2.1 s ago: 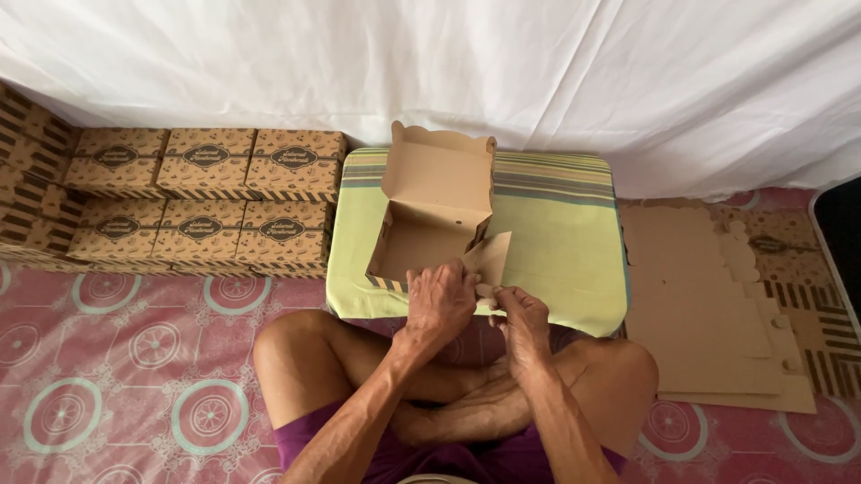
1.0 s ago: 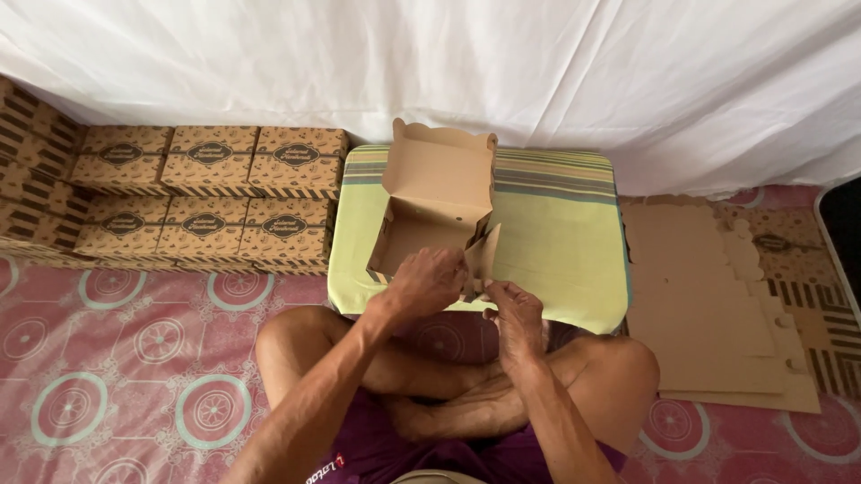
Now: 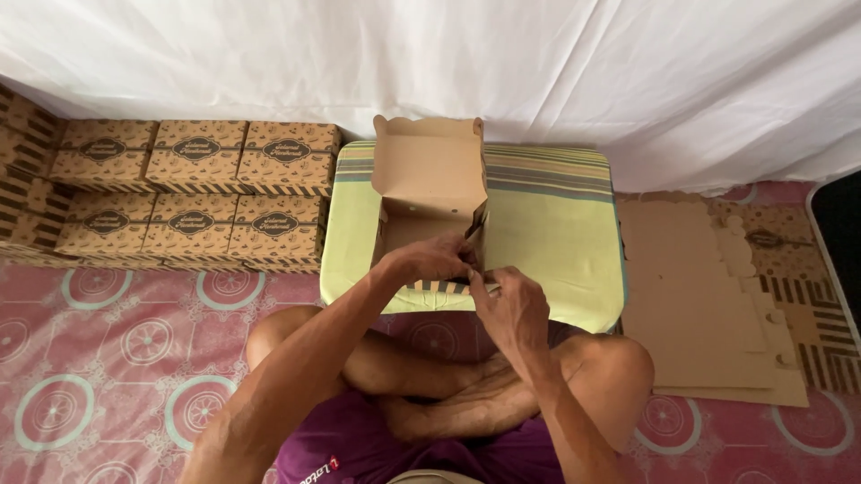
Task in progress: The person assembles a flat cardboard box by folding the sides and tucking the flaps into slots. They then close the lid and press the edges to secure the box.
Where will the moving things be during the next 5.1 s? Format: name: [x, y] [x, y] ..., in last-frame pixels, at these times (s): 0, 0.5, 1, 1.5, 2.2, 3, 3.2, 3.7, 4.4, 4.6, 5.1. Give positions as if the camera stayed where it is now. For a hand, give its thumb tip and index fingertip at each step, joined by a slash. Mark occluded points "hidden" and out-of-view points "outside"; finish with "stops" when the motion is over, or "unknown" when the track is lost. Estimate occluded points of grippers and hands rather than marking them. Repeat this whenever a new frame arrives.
left hand: [475, 277]/[469, 279] [450, 248]/[443, 260] [482, 210]/[466, 217] [475, 216]/[467, 218] [470, 220]/[466, 225] [468, 228]/[462, 230] [466, 230]/[460, 233] [470, 232]/[464, 233] [464, 222]/[462, 230] [463, 225]/[462, 231] [459, 226]/[455, 235]
right hand: [475, 276]/[485, 282] [476, 273]/[489, 288] [477, 271]/[488, 287] [478, 274]/[482, 282] [471, 240]/[481, 238] [484, 228]/[483, 233] [479, 224]/[481, 230] [473, 227]/[477, 233] [472, 227]/[479, 233] [475, 226]/[477, 231] [485, 229]/[479, 235]

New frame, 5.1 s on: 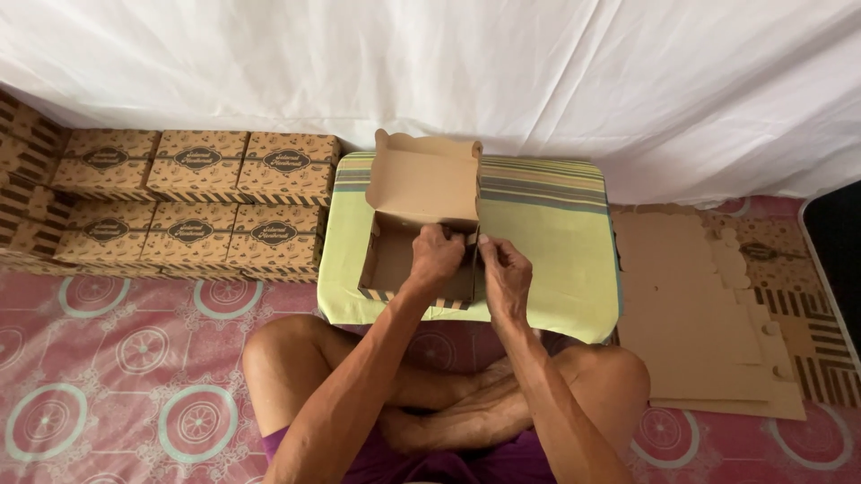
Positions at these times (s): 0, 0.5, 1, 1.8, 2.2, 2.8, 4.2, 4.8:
left hand: [458, 237]/[454, 246] [382, 208]/[380, 228] [378, 242]/[375, 255] [371, 233]/[375, 239] [380, 231]/[384, 239] [385, 230]/[383, 236] [392, 270]/[384, 282] [396, 238]/[381, 239]
right hand: [483, 241]/[478, 246] [472, 239]/[477, 252] [477, 242]/[486, 262] [487, 234]/[497, 250] [488, 227]/[494, 243] [487, 226]/[492, 238] [475, 288]/[490, 294] [467, 229]/[495, 242]

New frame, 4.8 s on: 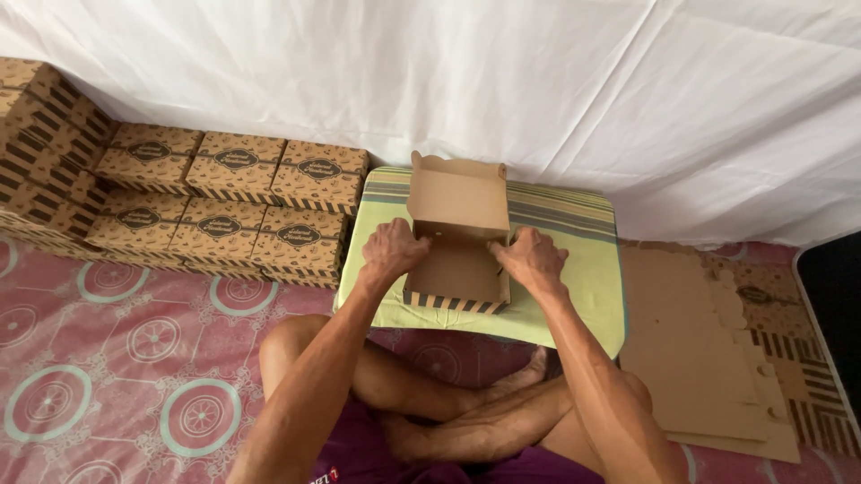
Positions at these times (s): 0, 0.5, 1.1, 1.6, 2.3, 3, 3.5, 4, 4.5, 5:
brown cardboard pastry box: [459, 235] [458, 241] [465, 246] [466, 246] [469, 239] [472, 244] stops
left hand: [421, 245]/[405, 246] [417, 255]/[409, 254] [411, 196]/[401, 218] [409, 185]/[413, 196] [414, 180]/[413, 163] [416, 175]/[412, 167] [428, 170]/[427, 152] [423, 178]/[447, 173] [454, 186]/[445, 174] [423, 191]/[441, 170]
right hand: [489, 243]/[515, 257] [498, 254]/[513, 261] [498, 235]/[527, 231] [522, 220]/[519, 217] [540, 201]/[540, 174] [540, 193]/[547, 181] [541, 193]/[546, 173] [546, 198]/[536, 182] [528, 195]/[537, 181] [542, 203]/[535, 180]

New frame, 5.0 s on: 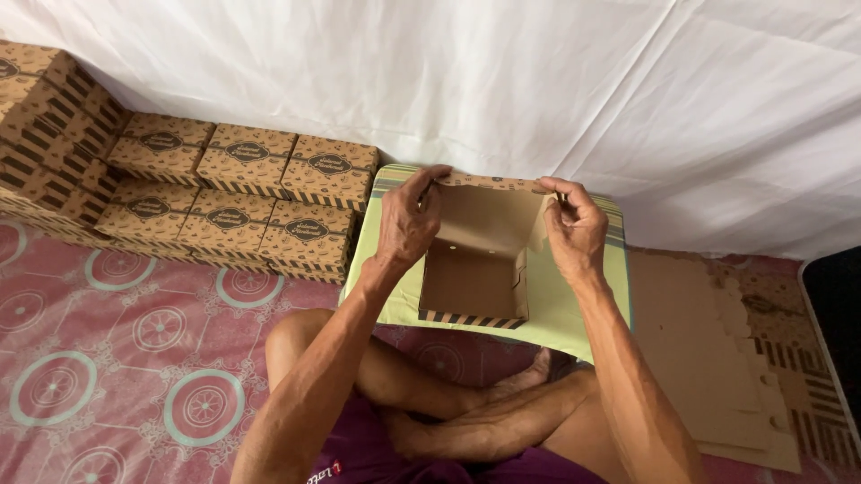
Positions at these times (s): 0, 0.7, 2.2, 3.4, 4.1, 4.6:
brown cardboard pastry box: [479, 249] [496, 238] stops
left hand: [432, 189]/[451, 169] [437, 196]/[438, 176] [435, 222]/[434, 196] [437, 210]/[441, 208] [443, 211]/[443, 211] [446, 214]/[447, 211]
right hand: [551, 205]/[544, 181] [566, 179]/[562, 145] [451, 202]/[452, 214] [458, 209]/[459, 209] [453, 213]/[457, 213] [458, 216]/[462, 217]

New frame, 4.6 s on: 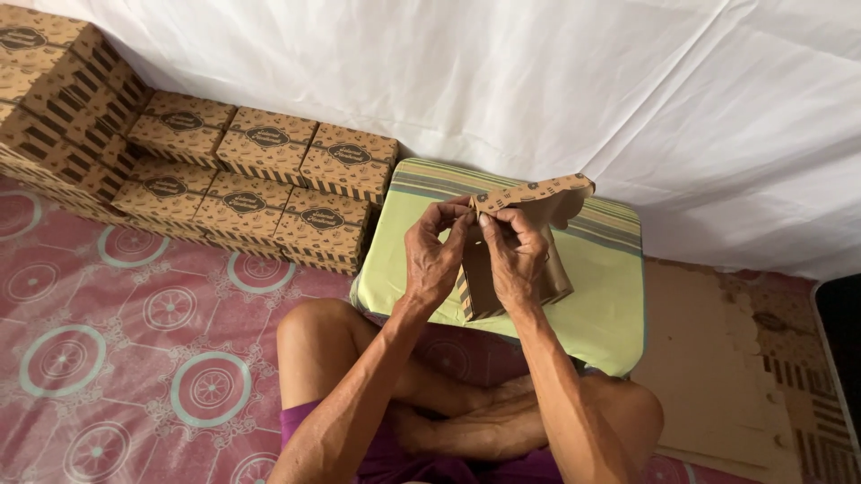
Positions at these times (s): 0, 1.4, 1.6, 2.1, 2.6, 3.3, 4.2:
left hand: [471, 217]/[472, 213] [469, 216]/[463, 210] [459, 209]/[462, 197] [464, 204]/[481, 203] [467, 205]/[481, 201] [470, 206]/[479, 200] [492, 260]/[465, 214]
right hand: [482, 218]/[485, 220] [468, 220]/[473, 221] [471, 217]/[474, 221] [468, 212]/[472, 224] [468, 213]/[473, 225] [471, 218]/[477, 224] [581, 270]/[593, 255]

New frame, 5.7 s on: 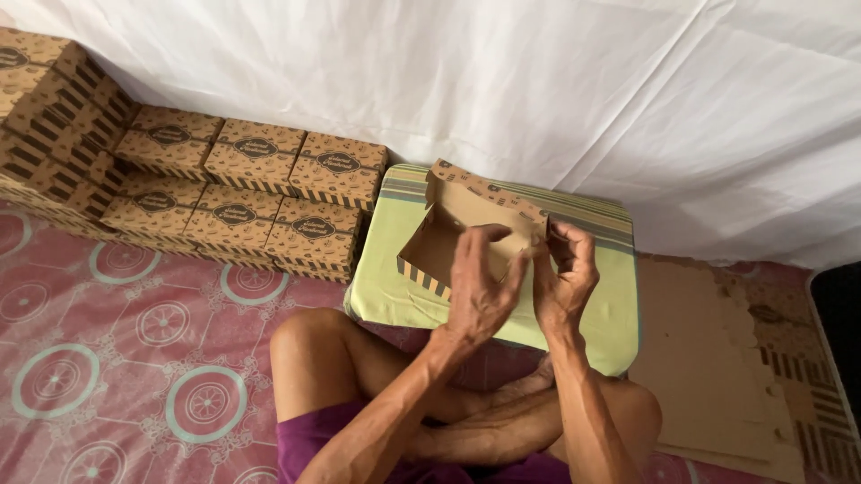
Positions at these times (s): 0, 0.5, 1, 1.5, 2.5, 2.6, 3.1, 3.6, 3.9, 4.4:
left hand: [529, 252]/[511, 229] [537, 236]/[532, 238] [530, 235]/[530, 238] [522, 230]/[521, 234] [527, 237]/[524, 241] [525, 236]/[521, 239] [525, 238]/[522, 241] [517, 242]/[516, 245] stops
right hand: [532, 236]/[552, 226] [533, 246]/[541, 236] [540, 237]/[542, 231] [546, 231]/[541, 228] [538, 231]/[535, 227] [538, 233]/[534, 230] stops

